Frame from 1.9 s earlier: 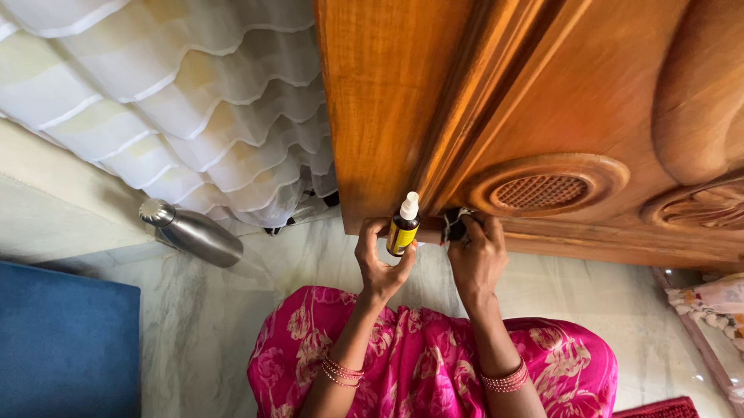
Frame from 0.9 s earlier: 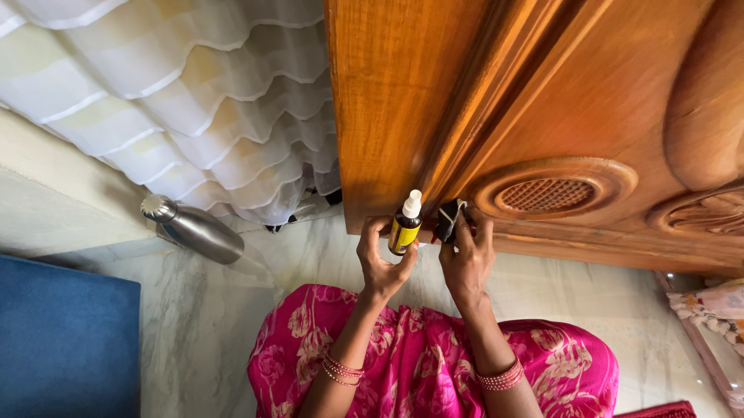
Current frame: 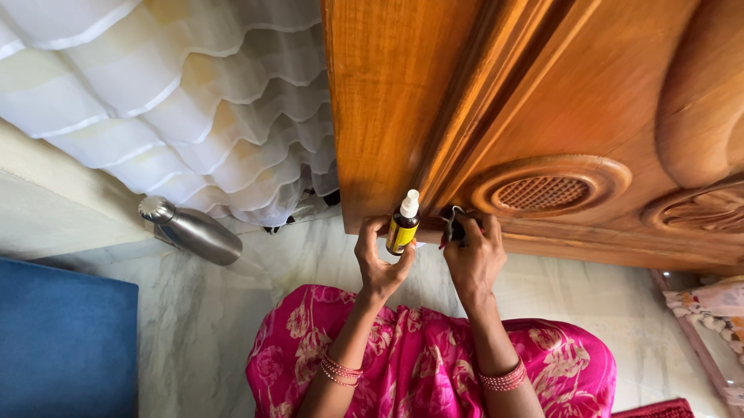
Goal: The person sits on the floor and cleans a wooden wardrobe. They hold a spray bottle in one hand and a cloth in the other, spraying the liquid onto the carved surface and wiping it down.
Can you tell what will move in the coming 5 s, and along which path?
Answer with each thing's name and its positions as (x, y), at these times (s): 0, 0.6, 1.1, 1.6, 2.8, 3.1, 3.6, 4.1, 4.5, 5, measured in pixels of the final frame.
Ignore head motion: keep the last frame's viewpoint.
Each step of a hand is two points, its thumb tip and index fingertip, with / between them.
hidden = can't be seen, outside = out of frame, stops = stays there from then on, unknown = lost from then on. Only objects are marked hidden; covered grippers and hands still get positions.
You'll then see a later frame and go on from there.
black, red and white cloth: (453, 225) (462, 225) (438, 226) (442, 226) (434, 232) (436, 232) (451, 232) (434, 232) (458, 234) (468, 235)
right hand: (454, 231)/(459, 216) (471, 232)/(469, 211) (452, 237)/(447, 214) (451, 234)/(450, 212) (447, 233)/(442, 221) (450, 239)/(445, 221) (465, 236)/(458, 221) (452, 236)/(443, 221) (466, 232)/(469, 223) (476, 239)/(479, 223)

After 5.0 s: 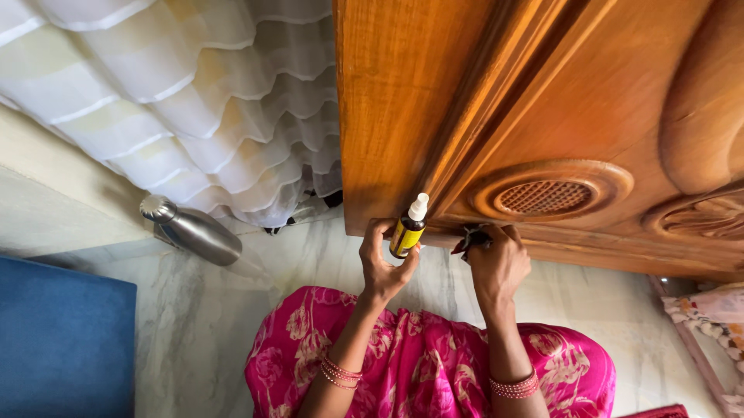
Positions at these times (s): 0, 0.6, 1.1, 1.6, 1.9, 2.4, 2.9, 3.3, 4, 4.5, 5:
black, red and white cloth: (471, 239) (441, 238) (435, 238) (448, 241) (428, 241) (430, 241) (444, 240) (428, 241) (427, 240) (434, 237) (423, 236)
right hand: (479, 243)/(482, 228) (451, 244)/(450, 225) (441, 241)/(439, 225) (446, 247)/(453, 229) (427, 250)/(425, 232) (438, 246)/(435, 227) (453, 243)/(453, 227) (436, 247)/(433, 229) (437, 244)/(430, 229) (450, 248)/(444, 227) (430, 245)/(428, 233)

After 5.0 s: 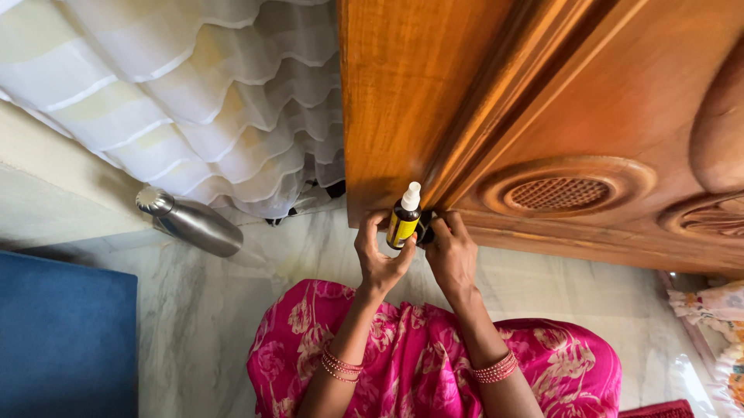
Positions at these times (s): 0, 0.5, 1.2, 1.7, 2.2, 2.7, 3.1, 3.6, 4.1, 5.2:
small spray bottle with yellow label: (405, 218) (404, 216) (406, 218) (406, 220) (409, 218) (412, 220) (414, 223) (426, 231) (439, 237) (455, 257)
black, red and white cloth: (425, 226) (452, 220) (438, 219) (430, 220) (447, 218) (460, 220) (449, 221) (456, 218) (476, 218) (498, 229)
left hand: (413, 234)/(393, 214) (410, 234)/(391, 212) (412, 235)/(394, 214) (413, 237)/(395, 216) (415, 235)/(397, 214) (418, 237)/(401, 215) (424, 241)/(398, 205) (433, 247)/(408, 212) (442, 252)/(421, 218) (457, 273)/(442, 251)
right hand: (433, 236)/(431, 223) (463, 227)/(467, 212) (449, 229)/(451, 209) (423, 234)/(433, 215) (449, 222)/(459, 209) (456, 224)/(472, 212) (455, 233)/(456, 211) (470, 233)/(468, 208) (485, 225)/(488, 208) (505, 242)/(511, 218)

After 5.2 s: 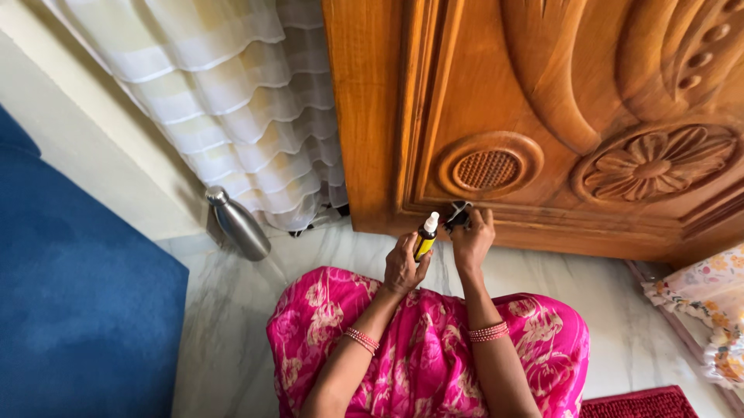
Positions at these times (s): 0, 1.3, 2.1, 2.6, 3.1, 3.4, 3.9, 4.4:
small spray bottle with yellow label: (425, 237) (434, 228) (443, 224) (446, 239) (441, 232) (436, 228) (437, 213) (449, 197)
black, red and white cloth: (458, 216) (501, 212) (482, 212) (502, 206) (504, 214) (499, 209) (519, 214) (518, 218)
left hand: (430, 252)/(413, 231) (446, 244)/(414, 221) (450, 242)/(433, 215) (455, 251)/(434, 228) (450, 243)/(429, 218) (445, 237)/(425, 209) (442, 229)/(426, 194) (455, 205)/(444, 171)
right hand: (465, 226)/(466, 207) (507, 207)/(516, 204) (485, 212)/(495, 207) (500, 205)/(513, 198) (506, 213)/(520, 206) (500, 212)/(513, 197) (520, 221)/(530, 201) (520, 222)/(529, 210)

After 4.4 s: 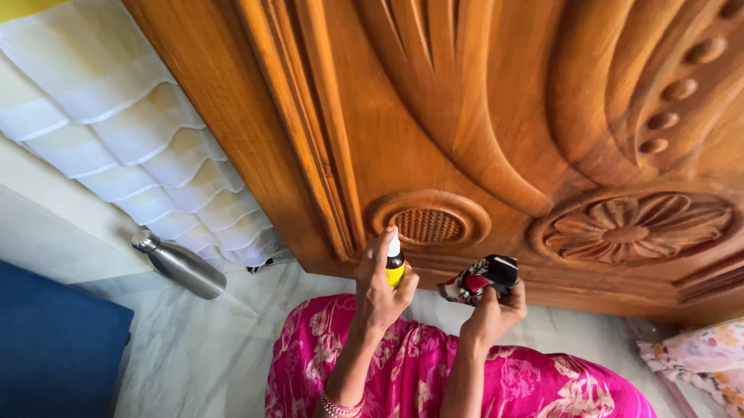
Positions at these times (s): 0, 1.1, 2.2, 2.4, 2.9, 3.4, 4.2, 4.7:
small spray bottle with yellow label: (394, 260) (381, 254) (372, 260) (384, 255) (394, 250) (377, 260) stops
black, red and white cloth: (482, 279) (474, 280) (477, 282) (468, 279) (455, 274) (428, 231) (416, 227) (405, 237)
left hand: (403, 266)/(386, 231) (397, 256)/(366, 223) (382, 263)/(361, 231) (392, 258)/(373, 224) (402, 254)/(384, 222) (388, 269)/(364, 254) (389, 265)/(368, 249) (392, 270)/(371, 251)
right hand: (485, 283)/(495, 271) (479, 279)/(488, 269) (483, 281)/(493, 272) (474, 281)/(483, 269) (463, 269)/(468, 268) (434, 239)/(438, 223) (432, 235)/(422, 227) (409, 261)/(388, 241)

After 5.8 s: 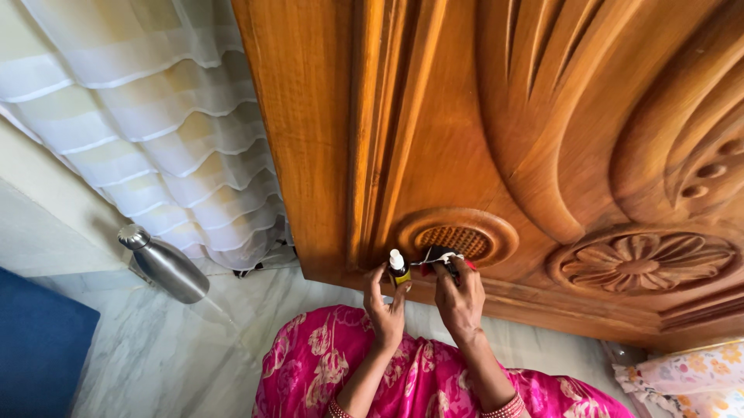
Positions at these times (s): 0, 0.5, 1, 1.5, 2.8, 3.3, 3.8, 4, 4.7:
small spray bottle with yellow label: (399, 269) (403, 270) (399, 270) (392, 274) (392, 280) stops
black, red and white cloth: (442, 260) (468, 246) (426, 250) (455, 258) (426, 263) (445, 255) (417, 261) (418, 260) (432, 242)
left hand: (409, 282)/(384, 263) (414, 283)/(392, 265) (407, 282)/(392, 266) (405, 287)/(386, 270) (402, 292)/(386, 279) stops
right hand: (443, 273)/(437, 261) (470, 256)/(475, 247) (430, 261)/(427, 250) (464, 274)/(459, 253) (430, 276)/(426, 259) (452, 266)/(459, 243) (424, 272)/(423, 253) (429, 271)/(427, 252) (430, 266)/(438, 244)

